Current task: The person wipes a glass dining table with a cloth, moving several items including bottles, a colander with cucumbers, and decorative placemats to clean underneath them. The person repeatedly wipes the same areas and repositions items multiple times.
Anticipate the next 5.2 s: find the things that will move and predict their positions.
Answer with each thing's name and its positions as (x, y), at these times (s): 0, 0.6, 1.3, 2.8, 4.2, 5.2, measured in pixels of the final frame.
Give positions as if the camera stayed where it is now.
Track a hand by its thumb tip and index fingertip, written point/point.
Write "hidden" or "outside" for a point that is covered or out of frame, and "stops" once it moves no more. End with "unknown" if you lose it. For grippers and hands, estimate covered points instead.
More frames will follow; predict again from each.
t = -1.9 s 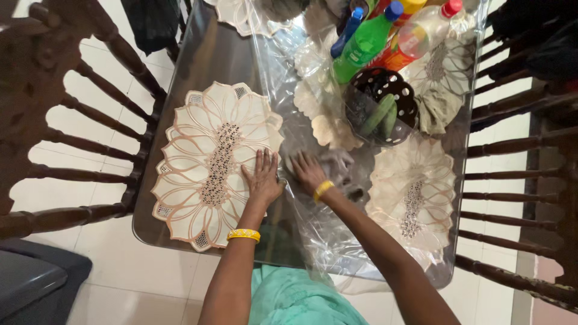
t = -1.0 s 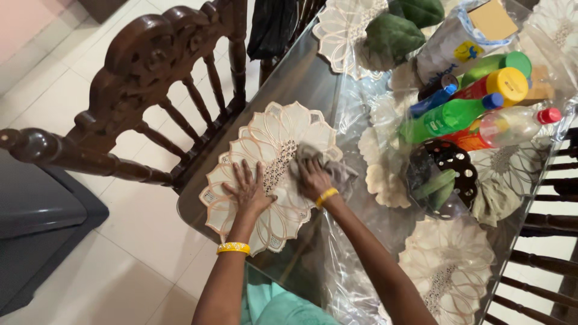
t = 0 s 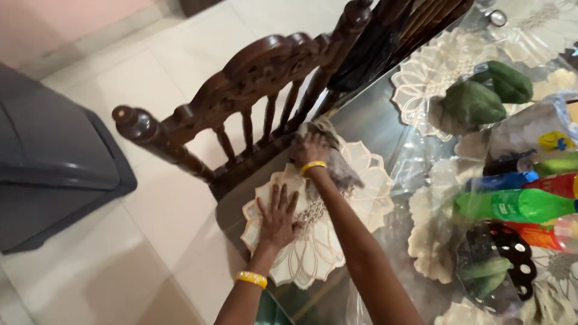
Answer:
grey wiping cloth: (327, 158) (255, 189) (283, 268) outside outside outside
clear plastic table cover: (443, 208) (443, 208) (443, 208) (443, 208) (379, 273) (404, 260)
left hand: (302, 222)/(297, 190) (306, 229)/(301, 198) (251, 308)/(245, 311) outside/(354, 298) outside outside/(420, 311)
right hand: (297, 150)/(311, 131) (228, 220)/(219, 199) (262, 300)/(258, 278) outside outside outside

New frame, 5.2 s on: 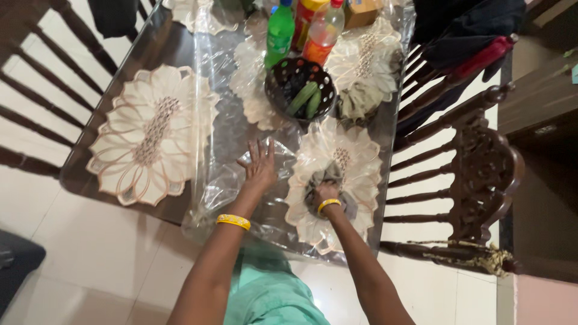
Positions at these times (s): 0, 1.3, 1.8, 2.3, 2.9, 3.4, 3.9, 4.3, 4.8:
grey wiping cloth: (323, 188) (228, 185) (167, 187) (227, 180) (285, 158) (302, 155) (303, 160) (308, 159) (325, 145)
dark colander with cucumbers: (300, 90) (300, 90) (300, 90) (300, 90) (300, 90) (287, 83) (267, 99) (180, 101) (167, 96)
clear plastic table cover: (266, 126) (233, 104) (218, 102) (227, 106) (235, 108) (248, 85) stops
left hand: (274, 176)/(269, 140) (172, 176)/(172, 165) (80, 195)/(68, 181) (214, 190)/(216, 181) (230, 139)/(224, 127) (273, 108)/(259, 107) (237, 123)/(237, 121) (179, 135)/(163, 138) (275, 112)/(263, 87)
right hand: (317, 194)/(322, 184) (239, 157)/(234, 161) (146, 204)/(137, 181) (229, 161)/(226, 162) (296, 148)/(294, 146) (300, 152)/(307, 152) (303, 153)/(306, 152) (310, 150)/(313, 152) (328, 138)/(331, 127)

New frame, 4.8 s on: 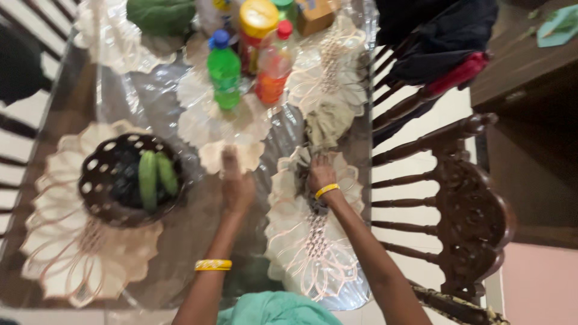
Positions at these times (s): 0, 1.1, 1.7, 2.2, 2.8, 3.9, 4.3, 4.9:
grey wiping cloth: (312, 179) (317, 174) (245, 204) (262, 194) (268, 166) (219, 121) (287, 131) (294, 130)
crumpled olive cloth: (329, 123) (269, 131) (63, 227) (86, 247) stops
green Sprite bottle: (224, 72) (224, 72) (224, 72) (224, 72) (212, 64) (161, 55) (170, 55) (170, 55)
clear bottle with red cap and label: (275, 65) (275, 65) (275, 65) (275, 65) (275, 65) (275, 65) (275, 65) (259, 71)
left hand: (248, 170)/(228, 148) (254, 157)/(261, 140) (86, 258)/(58, 254) (136, 224)/(106, 214) (235, 85)/(179, 63) (177, 59)/(143, 34) (256, 88)/(211, 75) (270, 57)/(253, 34)
right hand: (313, 171)/(314, 158) (314, 173)/(316, 163) (244, 208)/(241, 200) (262, 186)/(257, 176) (266, 171)/(260, 151) (207, 136)/(205, 113) (283, 133)/(284, 111) (289, 134)/(291, 115)

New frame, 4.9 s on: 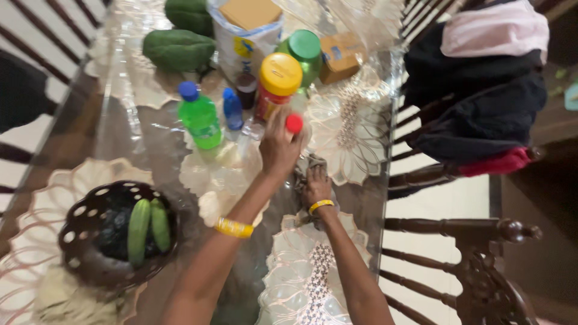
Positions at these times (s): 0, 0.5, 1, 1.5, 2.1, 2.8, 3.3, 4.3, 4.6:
grey wiping cloth: (312, 182) (307, 191) (304, 179) (306, 132) (357, 110) (318, 121) (366, 159) (325, 114) (311, 158)
clear bottle with red cap and label: (287, 137) (199, 170) (199, 162) stops
left hand: (302, 130)/(287, 107) (196, 155)/(166, 137) (292, 186)/(284, 159) (296, 144)/(285, 125) (301, 149)/(294, 124) (297, 149)/(293, 126) (296, 149)/(292, 126) (300, 142)/(289, 122) (289, 137)/(281, 120)
right hand: (307, 186)/(310, 166) (300, 190)/(306, 172) (308, 161)/(308, 149) (289, 137)/(293, 119) (350, 105)/(359, 92) (311, 122)/(314, 107) (363, 150)/(372, 144) (312, 106)/(315, 97) (289, 167)/(289, 147)

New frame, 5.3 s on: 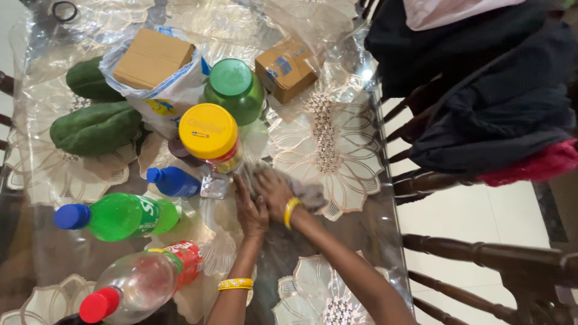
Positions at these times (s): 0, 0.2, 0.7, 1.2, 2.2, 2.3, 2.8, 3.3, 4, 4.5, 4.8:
grey wiping cloth: (284, 188) (308, 225) (349, 120) (357, 262) (259, 234) (257, 264) outside outside outside (357, 292) outside
left hand: (262, 195)/(237, 176) (267, 194)/(246, 173) (279, 195)/(260, 168) (279, 207)/(263, 176) (263, 295)/(229, 274) (245, 301)/(211, 284) outside outside outside outside outside
right hand: (258, 201)/(254, 181) (283, 242)/(272, 222) (335, 118)/(344, 96) (344, 273)/(355, 249) (233, 246)/(229, 223) (229, 277)/(219, 259) outside outside outside (346, 293)/(348, 287) outside

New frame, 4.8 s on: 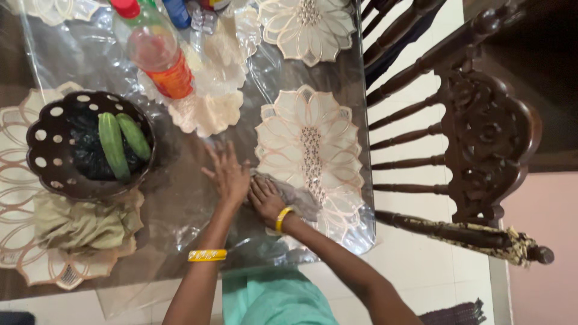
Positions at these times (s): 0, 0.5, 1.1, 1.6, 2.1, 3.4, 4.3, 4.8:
grey wiping cloth: (287, 199) (323, 135) (316, 40) (355, 118) (351, 208) (282, 246) (303, 201) (358, 202)
left hand: (249, 164)/(228, 141) (247, 116)/(231, 94) (253, 93)/(230, 72) (258, 99)/(238, 74) (286, 205)/(285, 175) (244, 209)/(235, 195) (235, 207)/(229, 194) (284, 199)/(277, 180)
right hand: (256, 206)/(250, 187) (313, 128)/(319, 118) (310, 45)/(315, 23) (347, 122)/(361, 110) (341, 213)/(358, 203) (269, 260)/(259, 244) (299, 209)/(295, 191) (360, 190)/(377, 180)

